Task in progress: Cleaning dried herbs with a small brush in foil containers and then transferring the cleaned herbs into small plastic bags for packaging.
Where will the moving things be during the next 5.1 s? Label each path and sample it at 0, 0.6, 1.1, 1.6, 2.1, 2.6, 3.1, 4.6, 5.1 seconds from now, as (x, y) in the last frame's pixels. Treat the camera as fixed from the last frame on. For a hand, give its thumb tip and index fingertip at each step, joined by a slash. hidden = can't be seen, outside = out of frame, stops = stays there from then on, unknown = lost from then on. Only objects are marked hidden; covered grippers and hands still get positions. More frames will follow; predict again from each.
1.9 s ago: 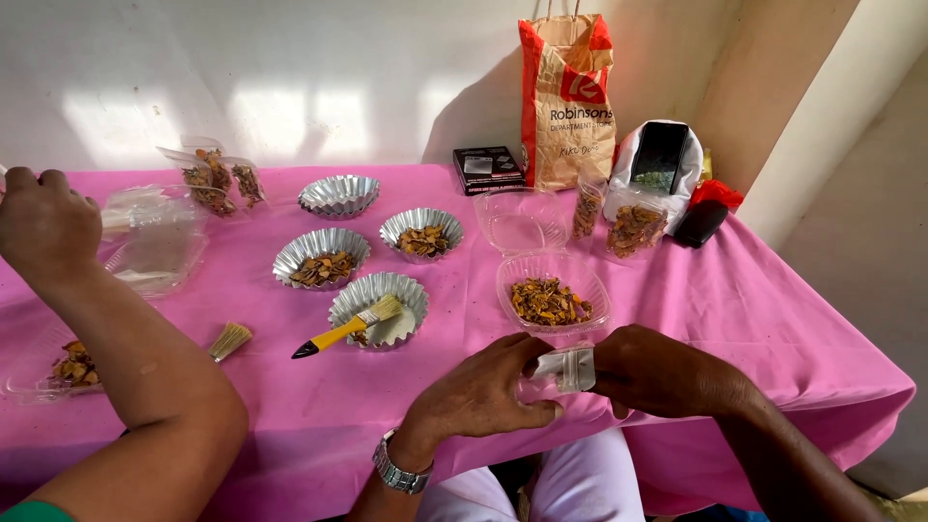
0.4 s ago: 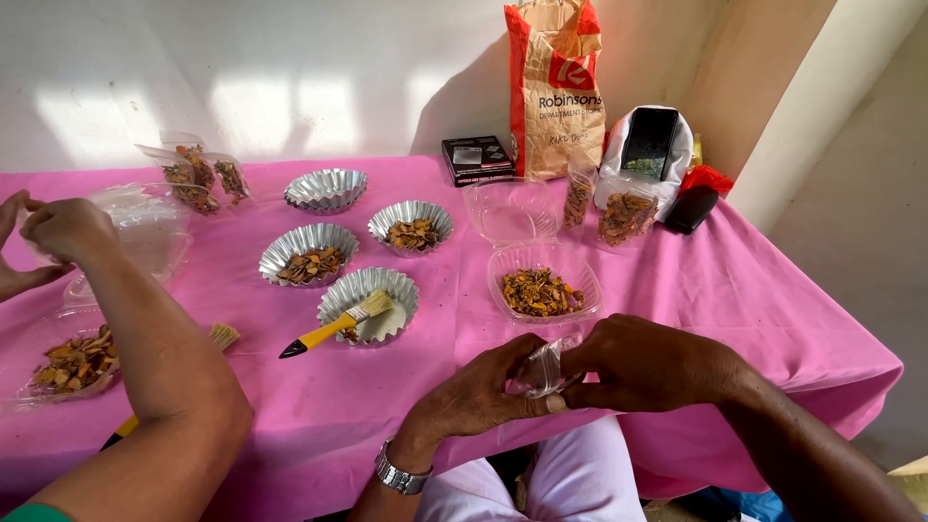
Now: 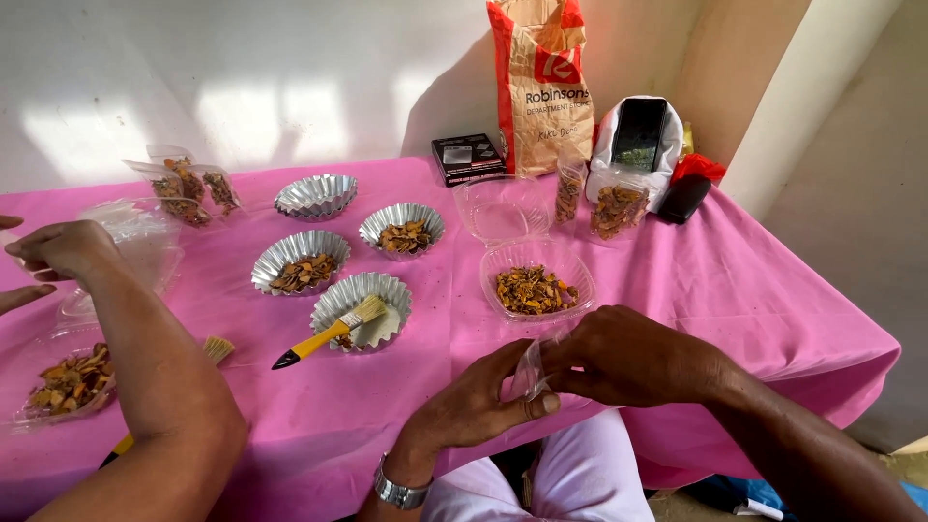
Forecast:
small clear plastic zip bag: (528, 373) (518, 371) (503, 329) (492, 316) (453, 264) (375, 215) (427, 201) (481, 192) (448, 195)
fluted foil tin: (361, 312) (361, 312) (361, 312) (361, 312) (361, 312) (361, 312) (424, 313) (431, 315) (431, 315)
yellow-handled paintbrush: (332, 332) (332, 332) (332, 332) (332, 332) (332, 332) (332, 332) (399, 322) stops
left hand: (560, 398)/(562, 356) (553, 403)/(542, 373) (535, 359)/(529, 324) (524, 348)/(494, 328) (485, 297)/(475, 265) (404, 242)/(394, 239) (451, 217)/(441, 220) (523, 208)/(514, 200) (472, 211)/(446, 203)
right hand: (546, 384)/(543, 391) (546, 384)/(561, 393) (530, 347)/(506, 336) (531, 333)/(509, 320) (488, 282)/(469, 260) (422, 327)/(402, 312) (457, 340)/(458, 330) (446, 360)/(424, 335) (553, 266)/(547, 263)

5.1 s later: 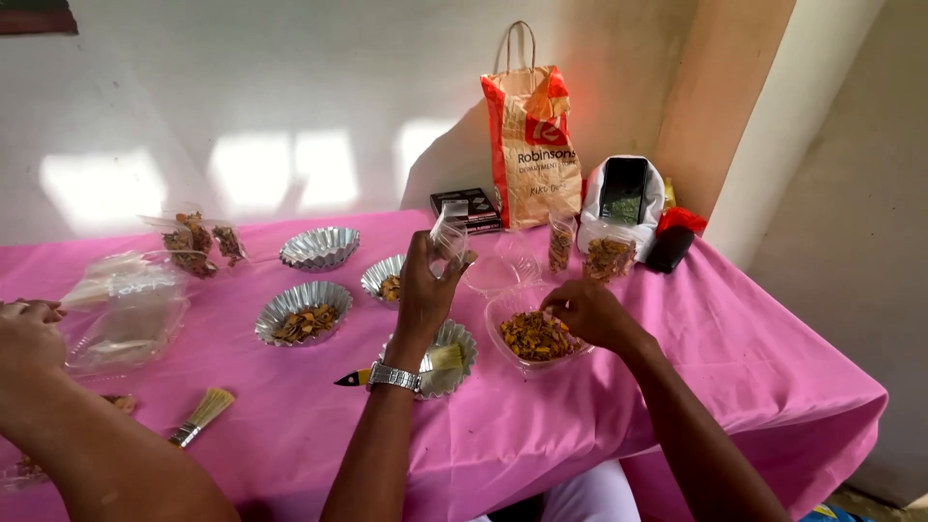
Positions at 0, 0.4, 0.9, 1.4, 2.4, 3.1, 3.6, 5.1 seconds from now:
small clear plastic zip bag: (448, 244) (428, 247) (455, 261) (464, 276) stops
left hand: (470, 259)/(446, 251) (464, 258)/(436, 249) (477, 281)/(468, 280) (484, 297)/(481, 291) (478, 289)/(479, 286) (485, 293)/(484, 292) stops
right hand: (548, 310)/(542, 307) (553, 328)/(555, 334) (535, 282)/(527, 274) (477, 246)/(465, 237) (546, 293)/(537, 292) (491, 230)/(489, 216) (503, 232)/(497, 220) (477, 241)/(472, 228)

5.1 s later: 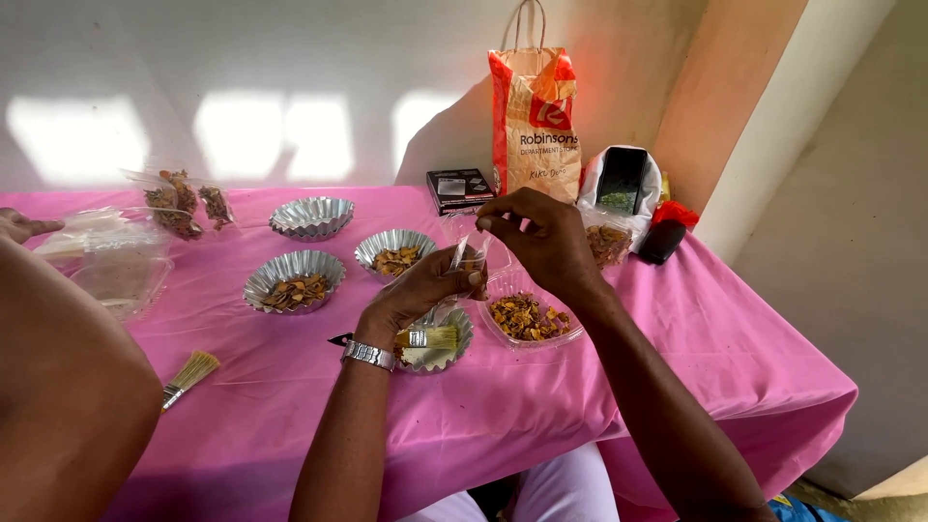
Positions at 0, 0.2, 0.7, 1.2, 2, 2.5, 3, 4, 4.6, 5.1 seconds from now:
right hand: (484, 221)/(481, 207) (486, 222)/(476, 213) (530, 297)/(521, 295) (534, 296)/(533, 301) (532, 303)/(535, 302) (507, 226)/(508, 222) (535, 248)/(528, 243) (520, 254)/(521, 249) (509, 228)/(503, 220) (512, 314)/(507, 309)

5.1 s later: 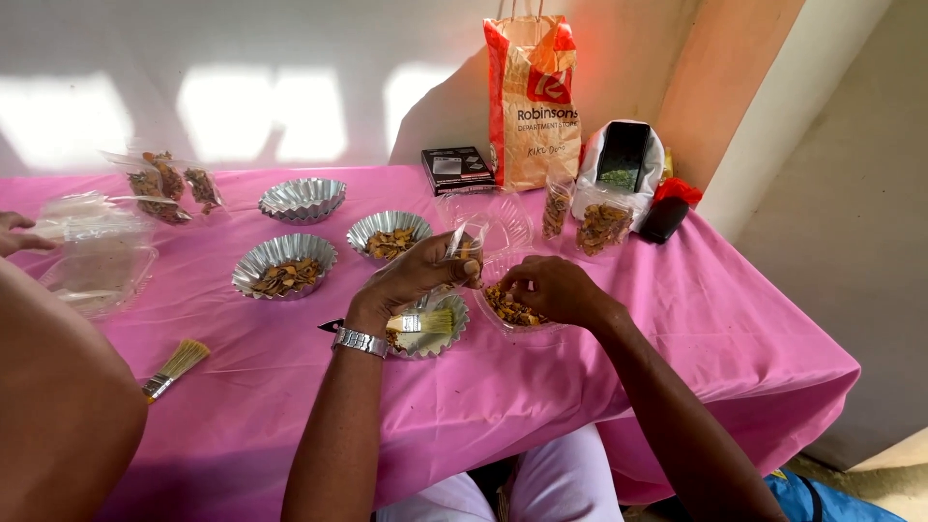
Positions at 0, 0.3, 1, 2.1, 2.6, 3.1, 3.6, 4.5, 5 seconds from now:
right hand: (511, 298)/(505, 294) (513, 296)/(511, 291) (484, 221)/(481, 213) (523, 281)/(525, 280) (522, 232)/(525, 219) (491, 211)/(490, 206) (485, 215)/(479, 206) (510, 312)/(509, 296) (525, 290)/(522, 289)

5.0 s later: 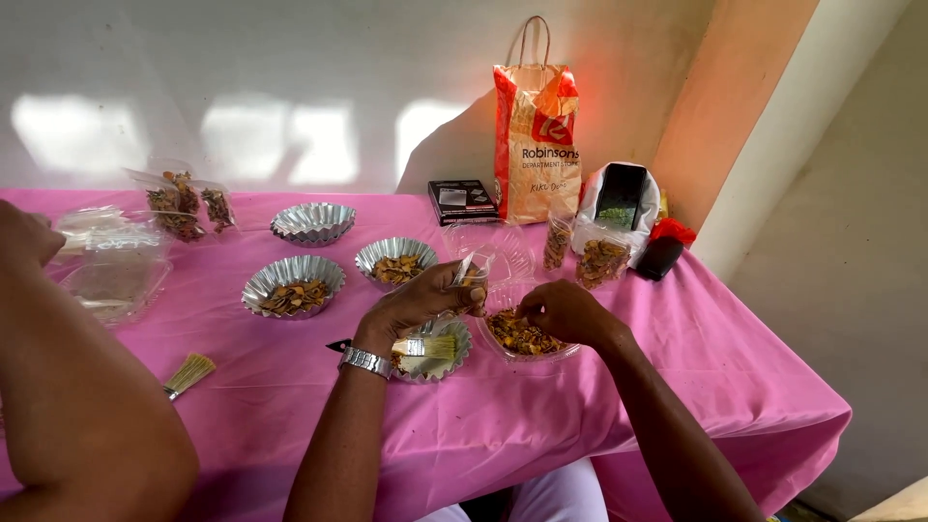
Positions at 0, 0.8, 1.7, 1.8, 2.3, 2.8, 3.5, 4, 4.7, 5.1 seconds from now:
right hand: (526, 321)/(523, 320) (495, 243)/(491, 232) (486, 246)/(482, 237) (485, 244)/(482, 237) (525, 271)/(517, 261) (522, 330)/(522, 327) (525, 318)/(520, 315) (522, 251)/(514, 241) (486, 244)/(487, 243) (483, 246)/(480, 237)

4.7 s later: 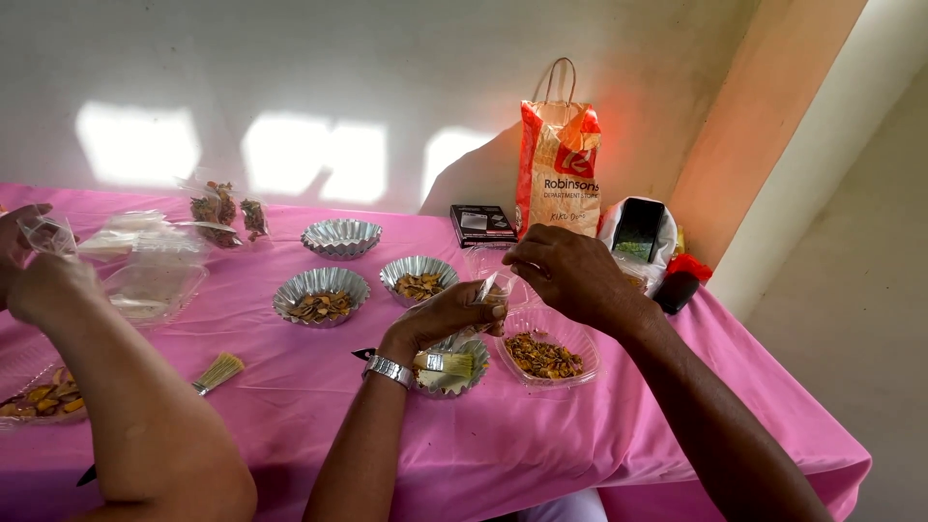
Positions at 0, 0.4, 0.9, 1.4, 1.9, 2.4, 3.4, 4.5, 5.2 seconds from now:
right hand: (512, 267)/(513, 266) (508, 269)/(506, 260) (535, 326)/(531, 324) (536, 349)/(540, 349) (528, 265)/(534, 255) (514, 261)/(515, 254) (529, 347)/(521, 338) (530, 351)/(533, 346) (542, 324)/(537, 317)

